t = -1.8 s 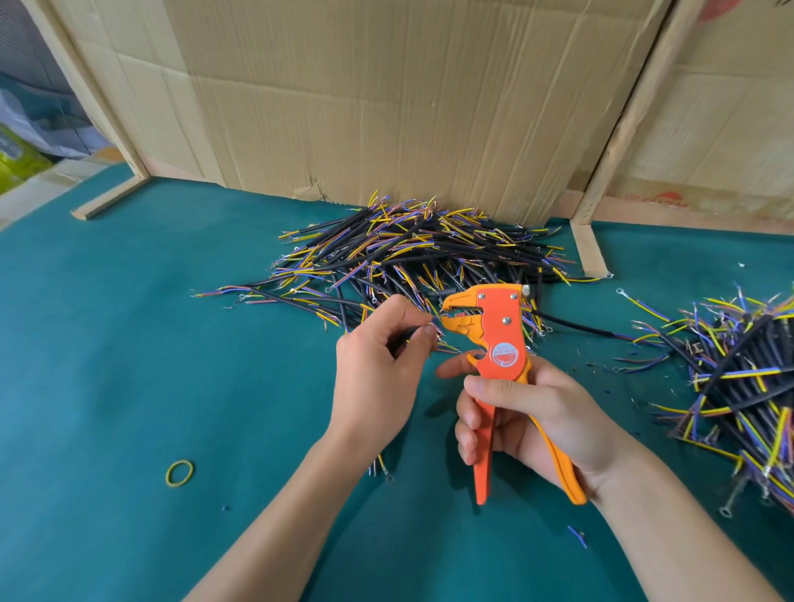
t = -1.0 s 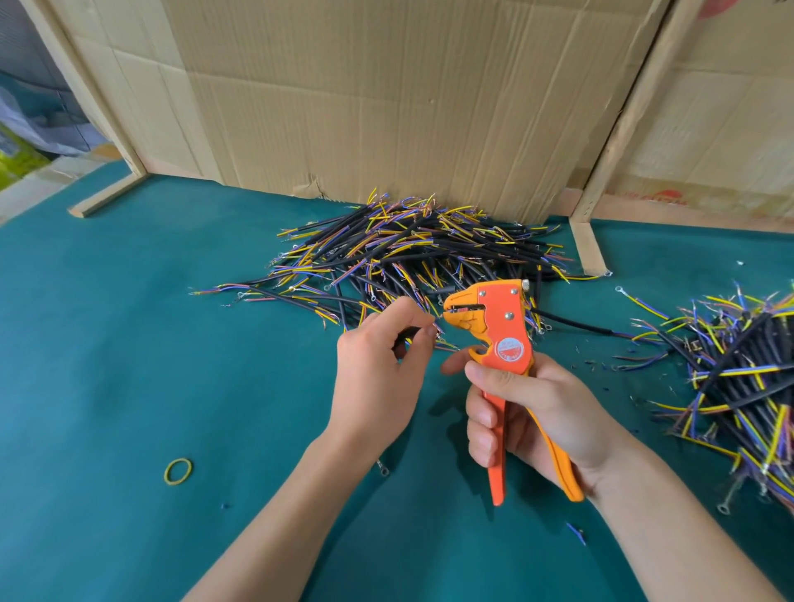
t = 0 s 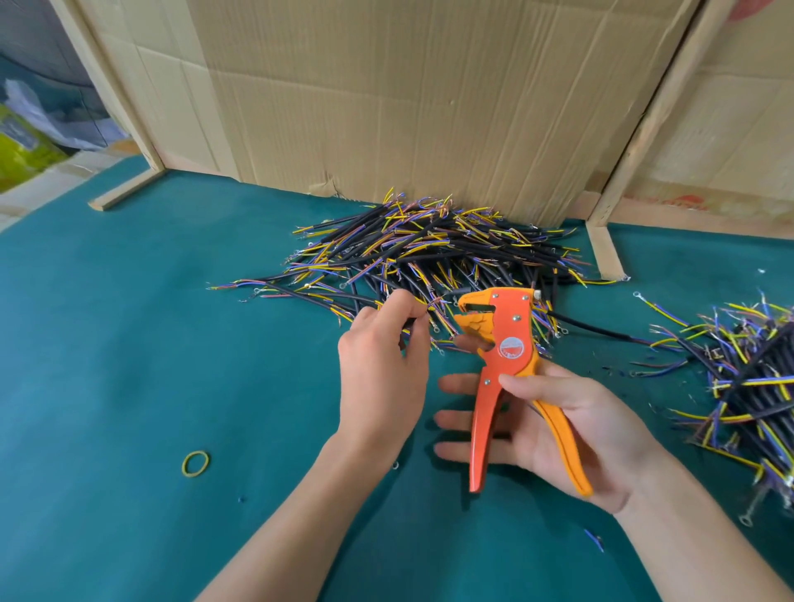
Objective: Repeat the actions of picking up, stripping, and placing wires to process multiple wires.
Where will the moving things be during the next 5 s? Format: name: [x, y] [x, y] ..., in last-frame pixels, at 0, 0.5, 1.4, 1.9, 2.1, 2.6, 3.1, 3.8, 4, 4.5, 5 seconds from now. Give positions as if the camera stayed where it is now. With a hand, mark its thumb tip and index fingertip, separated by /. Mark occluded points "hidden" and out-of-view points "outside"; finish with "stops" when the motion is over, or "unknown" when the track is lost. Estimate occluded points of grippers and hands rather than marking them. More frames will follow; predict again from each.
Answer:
orange wire stripper: [511, 354] [511, 359] [514, 359] [522, 359] [527, 354] [552, 343] [551, 367] [546, 337] [551, 341] [604, 327] [644, 319]
black sleeved cable with colored wires: [404, 338] [441, 319] [444, 321] [447, 321] [449, 321] [413, 391] hidden hidden hidden hidden hidden
black sleeved cable with colored wires: hidden hidden hidden hidden hidden hidden hidden [429, 334] [474, 354] [537, 353] [550, 376]
left hand: [418, 318]/[421, 324] [423, 325]/[418, 343] [421, 328]/[419, 342] [425, 326]/[421, 341] [431, 325]/[428, 338] [447, 323]/[450, 318] [596, 258]/[598, 249] [438, 344]/[430, 365] [474, 374]/[461, 383] [498, 404]/[482, 407] [502, 421]/[478, 436]
right hand: [489, 385]/[450, 345] [469, 378]/[440, 358] [466, 384]/[457, 384] [467, 375]/[494, 397] [473, 361]/[505, 399] [503, 360]/[494, 348] [501, 364]/[490, 348] [508, 359]/[471, 346] [522, 360]/[473, 346] [589, 336]/[515, 321] [631, 327]/[545, 301]

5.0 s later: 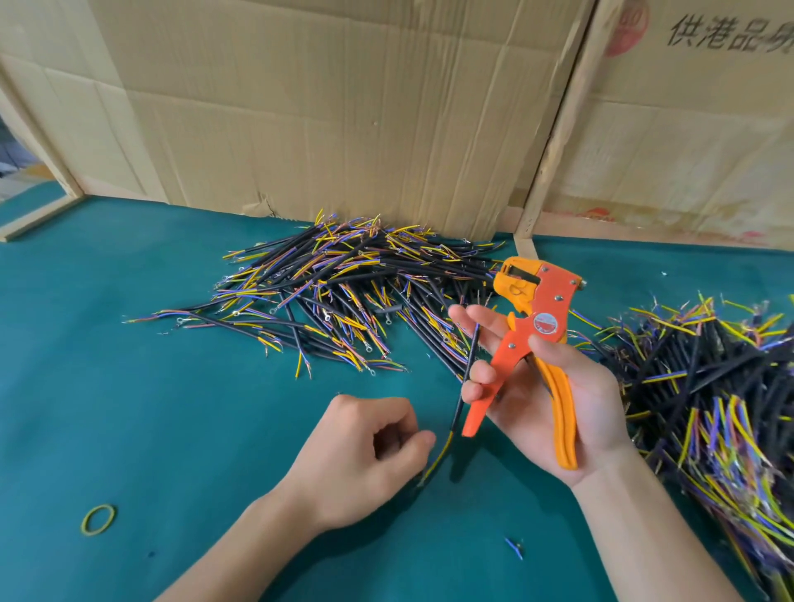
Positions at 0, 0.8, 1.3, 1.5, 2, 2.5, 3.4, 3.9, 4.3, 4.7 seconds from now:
orange wire stripper: [542, 330] [485, 345] [459, 359] [459, 360] [477, 350] [477, 353] [454, 366] [438, 373] [424, 376] [427, 381]
black sleeved cable with colored wires: [464, 391] [396, 422] [376, 427] [377, 447] [382, 423] [379, 431] [308, 374] stops
left hand: [426, 438]/[402, 456] [398, 378]/[406, 370] [393, 386]/[406, 349] [401, 397]/[418, 356] [393, 386]/[393, 352] [395, 387]/[398, 354] [348, 347]/[354, 331] [340, 346]/[350, 337] [334, 344]/[343, 332] [337, 346]/[348, 337]
right hand: [527, 339]/[460, 317] [470, 369]/[413, 338] [436, 394]/[391, 368] [438, 389]/[393, 371] [452, 379]/[405, 349] [447, 381]/[402, 350] [422, 395]/[389, 389] [422, 379]/[388, 399] [403, 419]/[375, 403] [401, 448]/[383, 414]

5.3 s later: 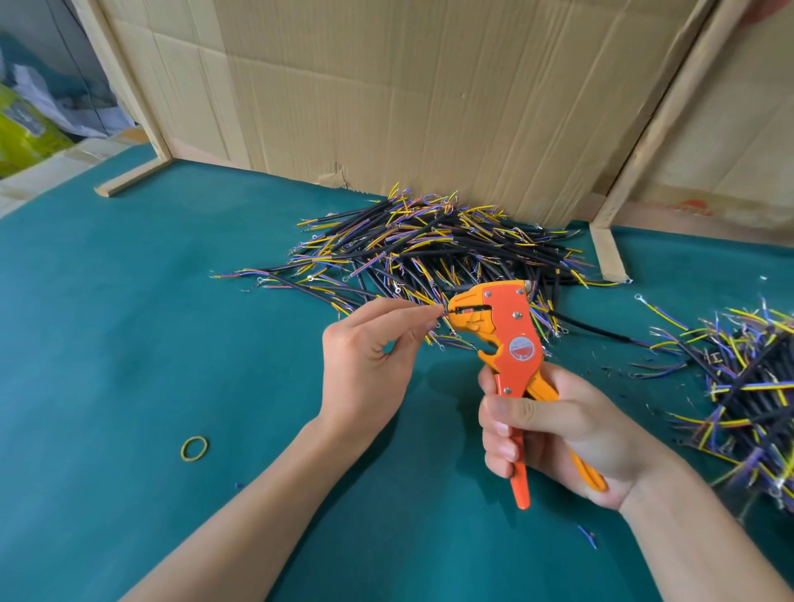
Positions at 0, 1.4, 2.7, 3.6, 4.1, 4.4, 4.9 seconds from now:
orange wire stripper: [521, 355] [552, 331] [519, 361] [527, 359] [534, 347] [545, 343] [565, 351]
black sleeved cable with colored wires: [388, 348] [423, 363] [402, 342] [404, 341] [408, 340] [399, 340] [601, 340]
left hand: [417, 318]/[429, 308] [461, 347]/[466, 339] [424, 328]/[439, 329] [428, 328]/[444, 333] [428, 324]/[446, 315] [422, 323]/[438, 318] [643, 261]/[645, 270]
right hand: [480, 412]/[486, 395] [508, 370]/[477, 332] [494, 427]/[458, 388] [485, 417]/[494, 406] [477, 403]/[517, 398] [499, 387]/[494, 370] [518, 383]/[505, 362]

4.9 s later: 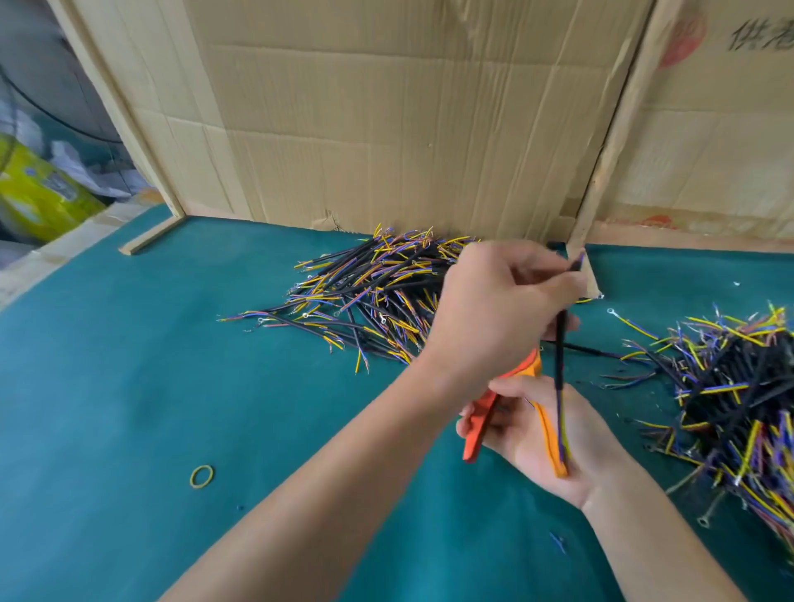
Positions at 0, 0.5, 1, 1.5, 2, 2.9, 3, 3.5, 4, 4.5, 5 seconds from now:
orange wire stripper: [521, 366] [524, 352] [514, 350] [548, 337] [574, 329] [532, 342] [514, 349] [474, 378] [496, 353] [491, 355] [498, 352]
black sleeved cable with colored wires: [560, 354] [659, 423] stops
black sleeved cable with colored wires: hidden hidden [371, 344] [461, 376] [472, 377] [397, 332] [374, 336] [347, 382] [389, 379] [388, 382] [392, 412]
left hand: [573, 283]/[573, 291] [391, 303]/[380, 306] [386, 364]/[375, 388] [442, 424]/[432, 427] [443, 418]/[430, 423] [354, 321]/[353, 320] [337, 313]/[339, 312] [347, 317]/[366, 324] [410, 364]/[417, 368] [412, 364]/[421, 362] [414, 361]/[410, 364]
right hand: [480, 399]/[471, 379] [493, 375]/[472, 360] [483, 375]/[462, 361] [520, 364]/[478, 336] [544, 348]/[500, 322] [508, 377]/[469, 347] [494, 387]/[450, 356] [457, 428]/[414, 389] [467, 395]/[437, 352] [461, 397]/[431, 364] [470, 391]/[438, 361]

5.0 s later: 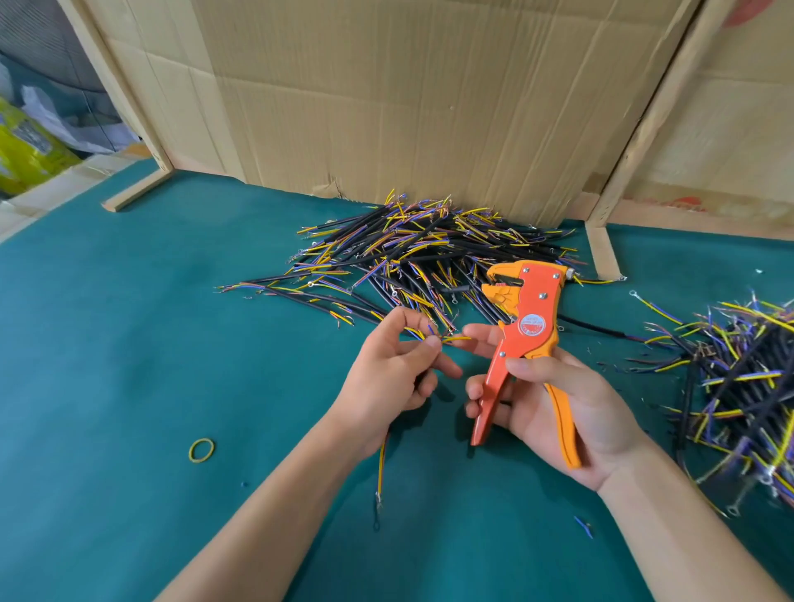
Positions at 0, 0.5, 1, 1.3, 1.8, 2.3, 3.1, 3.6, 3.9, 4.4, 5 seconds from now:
orange wire stripper: [531, 331] [529, 333] [529, 333] [529, 333] [524, 334] [513, 338] [512, 337] [520, 336] [523, 336] [502, 353] [512, 357]
black sleeved cable with colored wires: [409, 391] [401, 401] [406, 394] [404, 394] [401, 393] [404, 392] [413, 362] [411, 358] [387, 386] [374, 324] [388, 329]
left hand: [434, 338]/[431, 340] [434, 336]/[438, 337] [434, 339]/[437, 338] [431, 340]/[433, 341] [431, 339]/[441, 351] [428, 335]/[427, 342] [435, 343]/[440, 347] [436, 339]/[455, 341] [440, 349]/[437, 344] [425, 313]/[424, 293] [425, 318]/[430, 304]
right hand: [502, 372]/[462, 338] [504, 368]/[460, 341] [506, 366]/[460, 339] [506, 366]/[461, 338] [496, 369]/[452, 347] [481, 374]/[444, 350] [481, 373]/[449, 340] [486, 375]/[453, 335] [489, 374]/[454, 332] [478, 410]/[435, 386] [486, 419]/[454, 392]

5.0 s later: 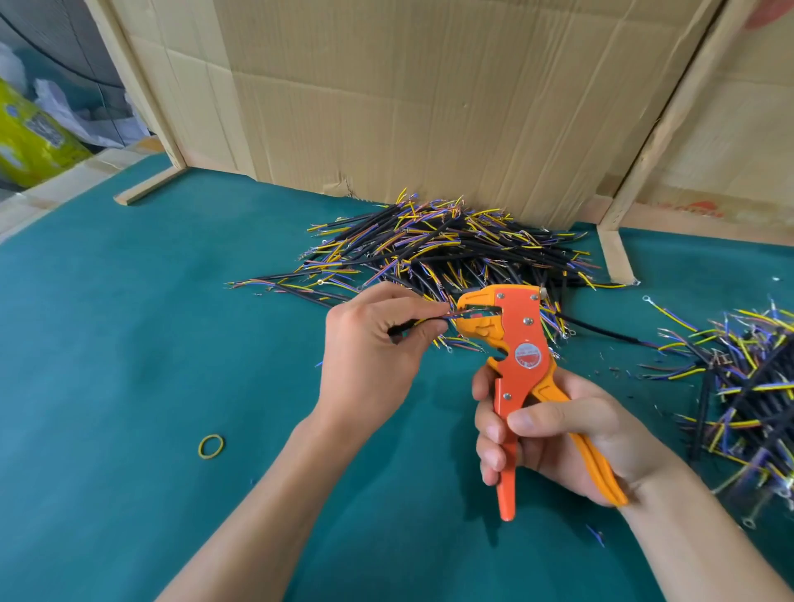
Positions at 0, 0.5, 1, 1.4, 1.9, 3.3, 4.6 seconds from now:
orange wire stripper: [527, 361] [509, 359] [506, 365] [515, 363] [525, 355] [505, 360] [533, 341]
black sleeved cable with colored wires: [399, 329] [391, 323] [405, 332] [406, 331] [403, 334] [392, 331] [421, 354]
left hand: [437, 319]/[443, 304] [417, 310]/[425, 302] [425, 325]/[435, 317] [428, 324]/[436, 317] [430, 322]/[444, 310] [428, 317]/[433, 313] [461, 349]/[465, 342]
right hand: [500, 423]/[466, 394] [492, 409]/[452, 359] [472, 414]/[445, 382] [476, 406]/[474, 397] [480, 398]/[498, 398] [470, 406]/[451, 378] [504, 374]/[463, 339]

